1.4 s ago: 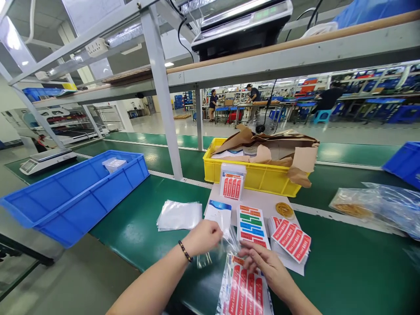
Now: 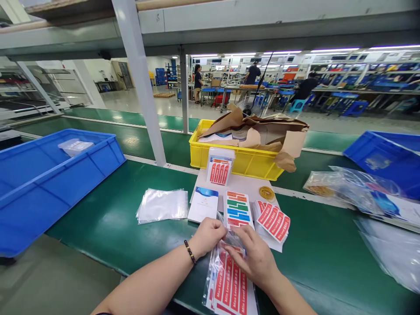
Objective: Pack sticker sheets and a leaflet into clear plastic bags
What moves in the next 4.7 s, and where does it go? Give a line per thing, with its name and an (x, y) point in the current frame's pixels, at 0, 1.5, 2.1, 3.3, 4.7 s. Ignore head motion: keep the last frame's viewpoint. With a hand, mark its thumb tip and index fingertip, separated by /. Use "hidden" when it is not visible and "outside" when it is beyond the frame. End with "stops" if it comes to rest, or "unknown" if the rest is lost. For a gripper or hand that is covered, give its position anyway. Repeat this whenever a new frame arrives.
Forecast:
clear plastic bag: (228, 243) (239, 266) (243, 290) (258, 280) (258, 280)
white and blue leaflet: (203, 204) (221, 213) (240, 253) (235, 250) (234, 248)
multicolored sticker sheet: (238, 211) (238, 211) (237, 207) (231, 244) (230, 242)
left hand: (228, 231)/(224, 241) (214, 211)/(239, 227) (235, 247)/(246, 240) (234, 233)/(239, 234) (232, 234)/(237, 234)
right hand: (234, 242)/(232, 229) (239, 219)/(228, 214) (247, 201)/(245, 195) (273, 231)/(274, 226) (268, 232)/(275, 235)

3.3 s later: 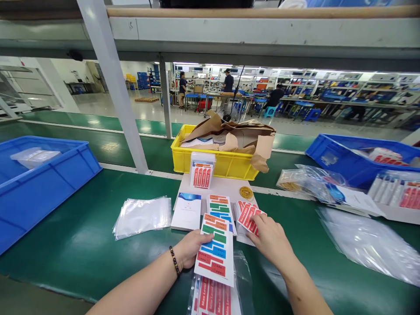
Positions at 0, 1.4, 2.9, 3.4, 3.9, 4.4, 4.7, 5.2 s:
clear plastic bag: (236, 278) (237, 279) hidden hidden (216, 280) (208, 282) (211, 282) (211, 276)
white and blue leaflet: (217, 252) (217, 250) (215, 242) (217, 246) (243, 224) (230, 246) (214, 284) (214, 278)
multicolored sticker sheet: (214, 246) (213, 244) (212, 243) (214, 238) (240, 217) (227, 236) (214, 278) (213, 273)
red sticker sheet: (250, 217) (250, 217) (212, 232) (212, 241) (235, 221) (225, 241) (210, 287) (211, 281)
left hand: (216, 235)/(221, 235) (214, 236)/(219, 235) (203, 215)/(221, 225) (215, 235)/(220, 231) (217, 254)/(222, 257) (220, 251)/(221, 253) (218, 241)/(219, 243) (216, 236)/(213, 239)
right hand: (251, 228)/(252, 223) (247, 230)/(253, 232) (228, 252)/(218, 247) (228, 241)/(226, 226) (250, 214)/(249, 210) (235, 224)/(235, 212) (226, 243)/(224, 250) (223, 241)/(220, 236)

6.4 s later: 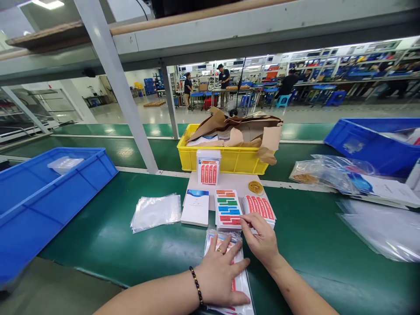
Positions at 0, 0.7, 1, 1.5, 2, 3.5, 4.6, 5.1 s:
clear plastic bag: (226, 267) (220, 274) stops
clear plastic bag: (156, 212) (156, 212) (159, 210) (214, 242) (219, 240) (222, 263) (219, 263) (233, 260)
white and blue leaflet: (196, 207) (196, 207) (196, 207) (196, 207) (196, 207) (196, 207) (234, 228) (232, 248)
left hand: (251, 295)/(253, 256) (186, 213)/(190, 210) (164, 209)/(161, 211) (212, 229)/(207, 237) (227, 225)/(225, 235) (224, 254)/(224, 257) (218, 227)/(227, 222) (223, 232)/(231, 235)
right hand: (243, 221)/(239, 218) (244, 223)/(242, 220) (243, 224)/(241, 221) (228, 231)/(220, 218) (228, 237)/(222, 227) (234, 222)/(230, 225) (239, 201)/(233, 200) (234, 191)/(236, 191)

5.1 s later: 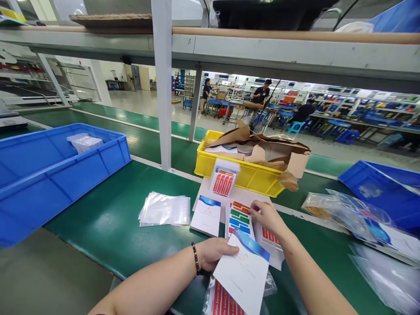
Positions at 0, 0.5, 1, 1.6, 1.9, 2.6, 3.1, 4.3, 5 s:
clear plastic bag: (253, 287) (242, 287) (259, 282) (257, 284) (257, 285) (250, 289) hidden (236, 292) (252, 283)
white and blue leaflet: (243, 270) (242, 263) (241, 272) (238, 270) (238, 269) (236, 262) (234, 248) (244, 259) (267, 231)
multicolored sticker sheet: (240, 219) (240, 258) (238, 267) (236, 265) (236, 266) (236, 257) (233, 247) (243, 254) (266, 225)
red sticker sheet: (271, 234) (271, 234) (271, 234) (271, 234) (271, 232) (270, 231) (234, 242) (240, 257) (260, 227)
left hand: (240, 252)/(247, 257) (234, 232)/(246, 244) (243, 252)/(248, 252) (242, 253)/(247, 254) (242, 254)/(247, 254) (239, 244)/(244, 246) (234, 228)/(244, 238) (244, 251)/(245, 251) (246, 257)/(242, 263)
right hand: (251, 209)/(252, 210) (255, 233)/(256, 239) (271, 244)/(270, 230) (270, 243)/(266, 229) (274, 241)/(269, 236) (280, 241)/(270, 233) (239, 264)/(231, 258) (261, 241)/(253, 234) (279, 230)/(277, 225)

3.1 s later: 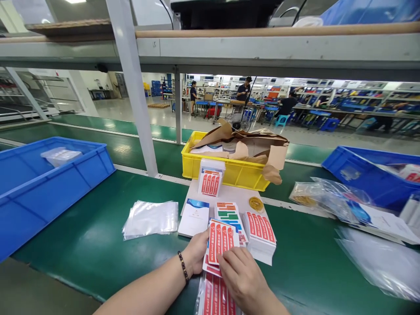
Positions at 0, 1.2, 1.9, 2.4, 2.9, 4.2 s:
clear plastic bag: hidden (224, 296) (238, 285) (228, 290) (221, 291) (220, 294)
white and blue leaflet: (222, 249) (231, 259) (253, 226) (250, 226) (235, 249) (218, 290)
multicolored sticker sheet: (220, 249) (229, 254) (251, 221) (248, 221) (234, 244) (218, 286)
red sticker sheet: (221, 242) (227, 258) (247, 223) (243, 224) (232, 248) (217, 293)
left hand: (218, 229)/(229, 237) (228, 251)/(231, 251) (229, 258)/(227, 265) (229, 262)/(233, 271) (224, 251)/(226, 253) (224, 248)/(223, 246)
right hand: (224, 266)/(217, 261) (245, 238)/(238, 232) (263, 224)/(262, 220) (260, 225)/(259, 219) (247, 235)/(244, 222) (226, 248)/(225, 249)

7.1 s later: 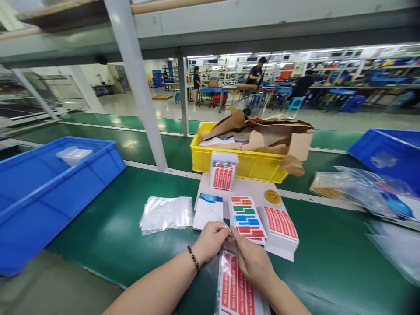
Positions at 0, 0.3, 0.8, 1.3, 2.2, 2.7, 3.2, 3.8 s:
clear plastic bag: (229, 245) (229, 247) (230, 241) (220, 244) (232, 292) (243, 289) (248, 284) (257, 281)
white and blue leaflet: (209, 211) (209, 211) (209, 211) (209, 211) (207, 212) (242, 252) (243, 252) (242, 262)
multicolored sticker sheet: (247, 217) (247, 217) (247, 217) (247, 217) (247, 217) (247, 217) (243, 201) (239, 253)
left hand: (230, 228)/(231, 241) (231, 229)/(233, 237) (232, 234)/(232, 245) (224, 225)/(226, 234) (245, 313)/(247, 313) (234, 247)/(245, 237) (236, 240)/(242, 245) (241, 246)/(246, 245)
right hand: (237, 247)/(228, 227) (230, 236)/(226, 235) (235, 234)/(236, 245) (233, 239)/(228, 233) (216, 227)/(208, 224) (258, 221)/(251, 221) (260, 193)/(259, 195) (272, 219)/(272, 221)

